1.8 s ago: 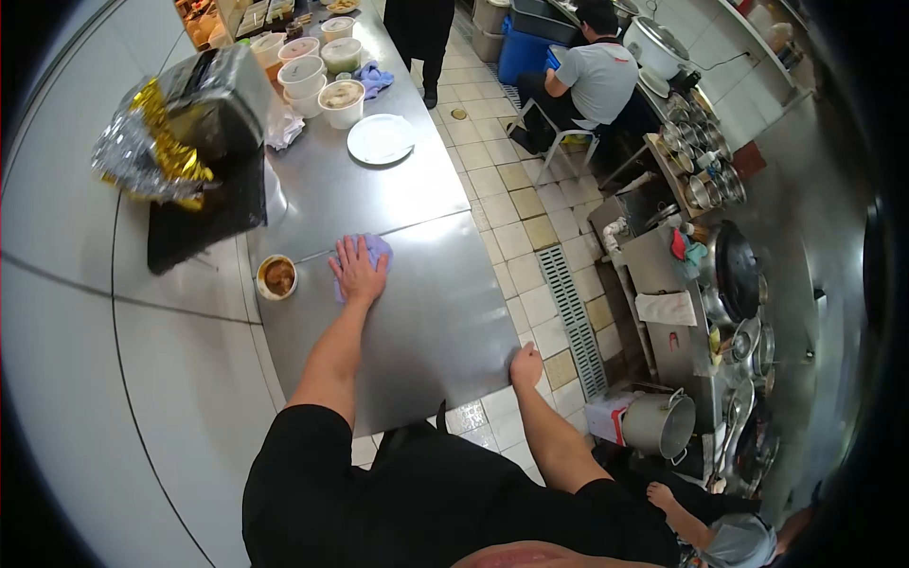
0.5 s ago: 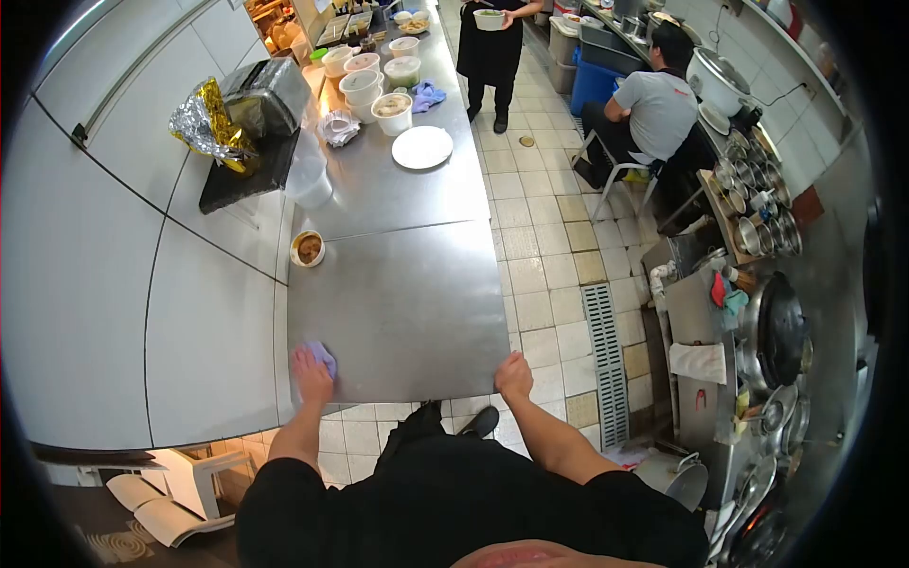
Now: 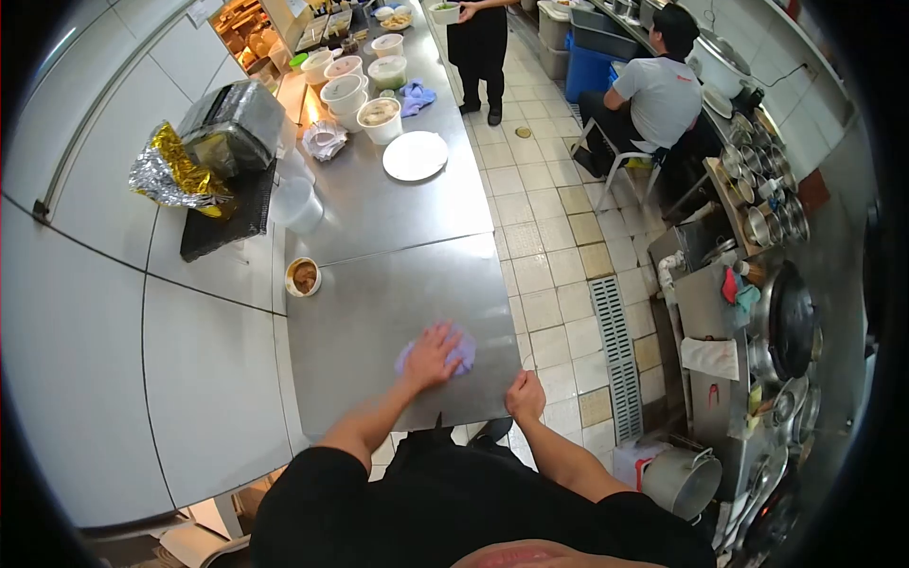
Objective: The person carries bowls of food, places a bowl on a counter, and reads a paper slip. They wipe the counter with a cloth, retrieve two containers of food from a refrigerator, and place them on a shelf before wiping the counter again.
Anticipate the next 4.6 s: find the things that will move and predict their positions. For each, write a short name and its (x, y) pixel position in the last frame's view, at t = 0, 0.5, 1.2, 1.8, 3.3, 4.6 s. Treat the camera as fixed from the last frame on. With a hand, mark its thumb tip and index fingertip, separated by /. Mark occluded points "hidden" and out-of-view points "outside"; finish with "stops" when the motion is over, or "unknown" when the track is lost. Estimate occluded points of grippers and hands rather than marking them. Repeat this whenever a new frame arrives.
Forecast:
purple cloth: (440, 354) (471, 242) (496, 408) (387, 373) (474, 435) hidden
left hand: (459, 357)/(457, 330) (491, 248)/(491, 230) (498, 427)/(522, 418) (396, 390)/(395, 358) (459, 450)/(470, 443) outside
right hand: (524, 373)/(523, 379) (522, 371)/(523, 375) (569, 372)/(559, 377) (532, 375)/(532, 380) (467, 527)/(468, 526) outside

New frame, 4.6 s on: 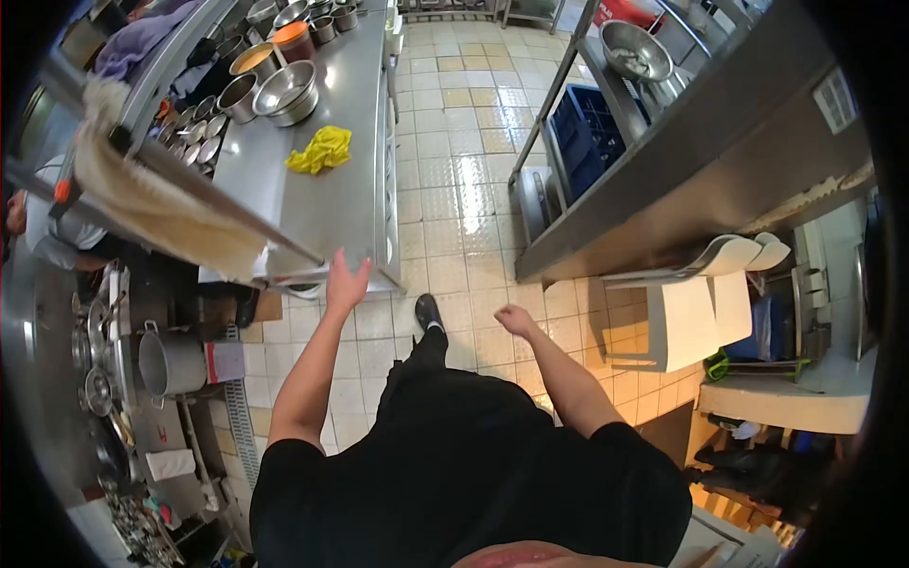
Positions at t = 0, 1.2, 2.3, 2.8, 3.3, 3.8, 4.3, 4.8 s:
yellow cloth: (321, 151) (274, 207) (297, 166) (332, 81) (360, 28) stops
left hand: (367, 261)/(343, 250) (276, 190)/(257, 205) (302, 144)/(286, 149) (373, 55)/(360, 51) (371, 26)/(358, 22) (370, 20)/(357, 18) (370, 19)/(355, 19) (403, 3)/(400, 1)
right hand: (499, 314)/(503, 316) (505, 145)/(506, 151) (497, 83)/(503, 90) (520, 51)/(523, 59) (506, 41)/(512, 47) (486, 19)/(490, 24) outside outside

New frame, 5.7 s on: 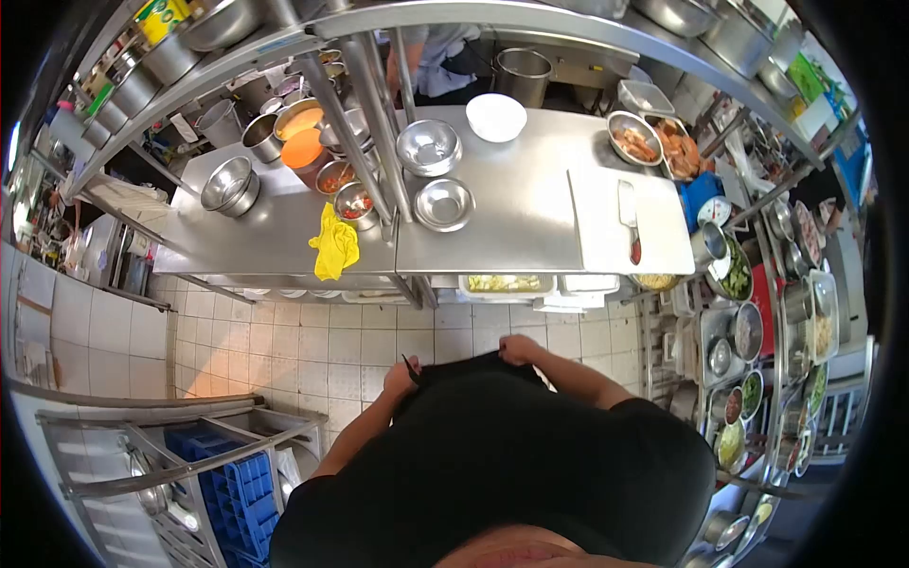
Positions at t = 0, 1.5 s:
left hand: (421, 370)/(415, 372) (405, 384)/(399, 382)
right hand: (501, 354)/(504, 348) (642, 34)/(639, 16)

